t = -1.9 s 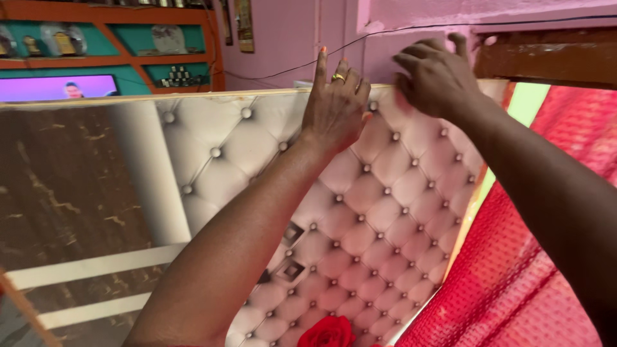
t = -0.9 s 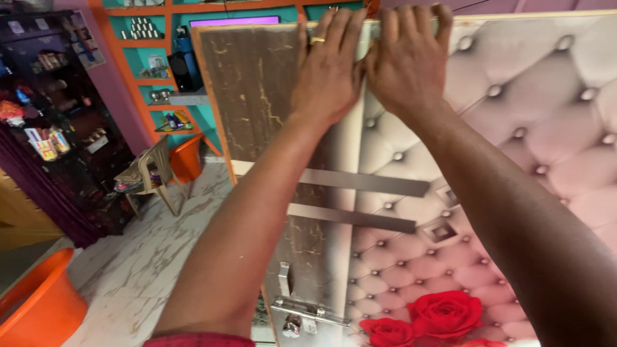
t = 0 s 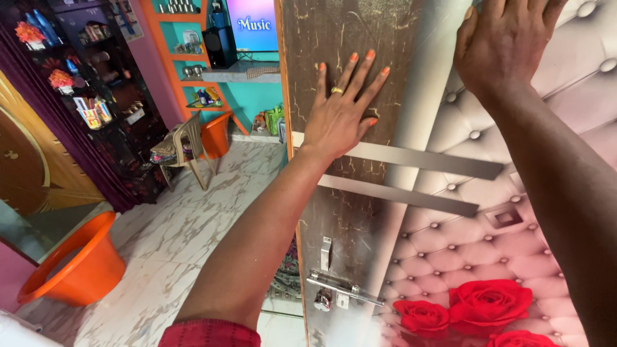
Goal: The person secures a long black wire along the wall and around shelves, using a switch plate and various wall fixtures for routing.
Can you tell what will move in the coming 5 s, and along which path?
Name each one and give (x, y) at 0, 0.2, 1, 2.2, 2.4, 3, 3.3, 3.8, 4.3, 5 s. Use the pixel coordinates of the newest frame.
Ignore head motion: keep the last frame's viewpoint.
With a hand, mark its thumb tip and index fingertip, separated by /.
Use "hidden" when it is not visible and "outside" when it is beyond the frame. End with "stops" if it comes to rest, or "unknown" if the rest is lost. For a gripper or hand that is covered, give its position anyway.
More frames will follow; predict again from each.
left hand: (375, 122)/(387, 67) (368, 135)/(376, 84) (315, 158)/(308, 122) (290, 278)/(285, 249) (295, 284)/(291, 267) (304, 284)/(295, 285) (297, 279)/(296, 279) (298, 279)/(294, 286) (285, 275)/(281, 282) (273, 268)/(271, 262)
right hand: (488, 26)/(494, 7) (487, 29)/(486, 15) (433, 44)/(427, 45) (312, 285)/(307, 261) (313, 303)/(306, 283) (317, 330)/(303, 311) (316, 334)/(308, 318) (312, 335)/(301, 318) (320, 341)/(304, 321) (313, 327)/(299, 312)

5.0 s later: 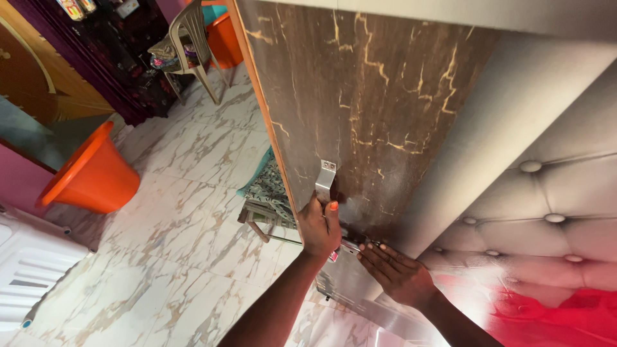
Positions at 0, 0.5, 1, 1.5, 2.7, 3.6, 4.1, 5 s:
left hand: (333, 200)/(327, 193) (336, 175)/(331, 178) outside outside/(307, 4) (331, 21)/(316, 17) (253, 242)/(226, 222) outside outside
right hand: (378, 268)/(361, 251) (387, 254)/(372, 240) (432, 140)/(410, 133) (438, 149)/(424, 142) (426, 157)/(416, 150) (408, 140)/(400, 129) (305, 237)/(296, 223) (207, 316)/(211, 286)

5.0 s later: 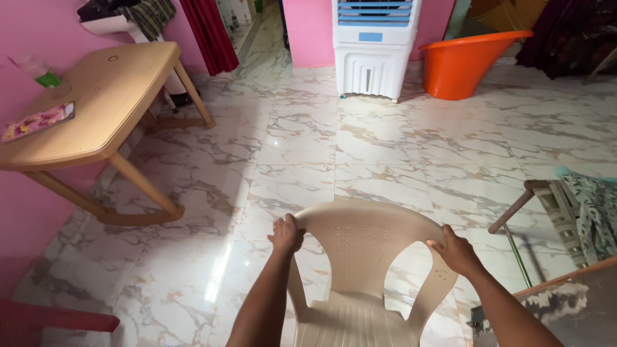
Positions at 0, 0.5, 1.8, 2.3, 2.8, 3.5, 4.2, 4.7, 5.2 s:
beige plastic chair: (359, 284) (347, 238) (190, 188) (132, 195) (82, 197) (69, 204) (75, 207) (72, 227) (72, 227)
left hand: (304, 231)/(291, 221) (279, 199)/(271, 199) (107, 180)/(97, 186) (42, 205)/(30, 212) outside outside (5, 226)/outside (16, 219)/(3, 225) (60, 150)/(48, 149)
right hand: (428, 242)/(444, 231) (408, 188)/(421, 173) (218, 129)/(221, 118) (144, 134)/(141, 125) (92, 142)/(91, 134) (69, 150)/(60, 141) (73, 160)/(53, 150) (62, 161)/(52, 160) (102, 108)/(90, 105)

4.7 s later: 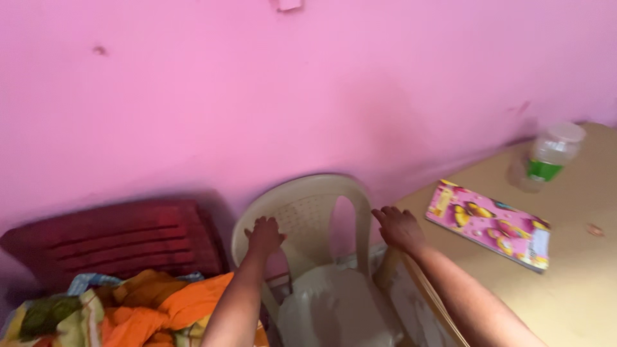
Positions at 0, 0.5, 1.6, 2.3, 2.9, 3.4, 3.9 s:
left hand: (284, 237)/(273, 227) (400, 249)/(391, 225) unknown
right hand: (384, 230)/(377, 215) (555, 295)/(539, 263) unknown

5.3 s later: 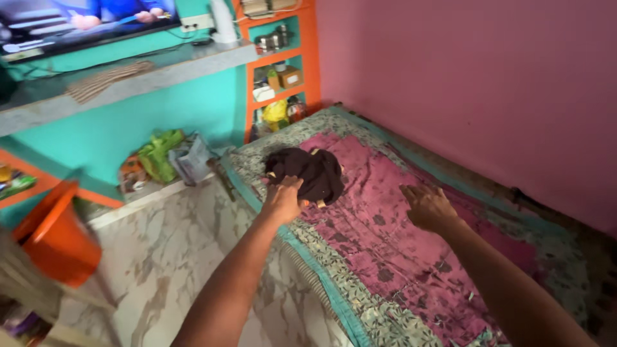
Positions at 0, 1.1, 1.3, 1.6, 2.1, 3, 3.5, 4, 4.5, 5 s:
left hand: (305, 203)/(299, 180) (372, 147)/(374, 130) (377, 147)/(382, 129) (382, 140)/(386, 125) (386, 148)/(392, 129) (393, 144)/(397, 127) (398, 138)/(402, 121) (505, 17)/outside (514, 12)/outside outside
right hand: (410, 212)/(403, 186) (448, 175)/(453, 156) (450, 178)/(456, 157) (441, 177)/(449, 155) (438, 174)/(446, 155) (442, 152)/(452, 131) (463, 145)/(473, 126) (604, 38)/outside outside outside

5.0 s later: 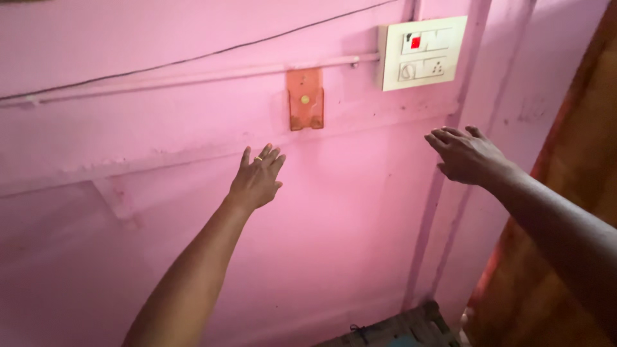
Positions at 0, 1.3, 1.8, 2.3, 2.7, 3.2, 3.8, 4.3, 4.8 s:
long black wire: (217, 52) (217, 52) outside outside outside outside outside outside outside
left hand: (279, 186)/(282, 158) (346, 22)/outside outside outside outside outside outside outside outside
right hand: (440, 166)/(429, 135) (464, 8)/outside outside outside outside outside outside outside outside

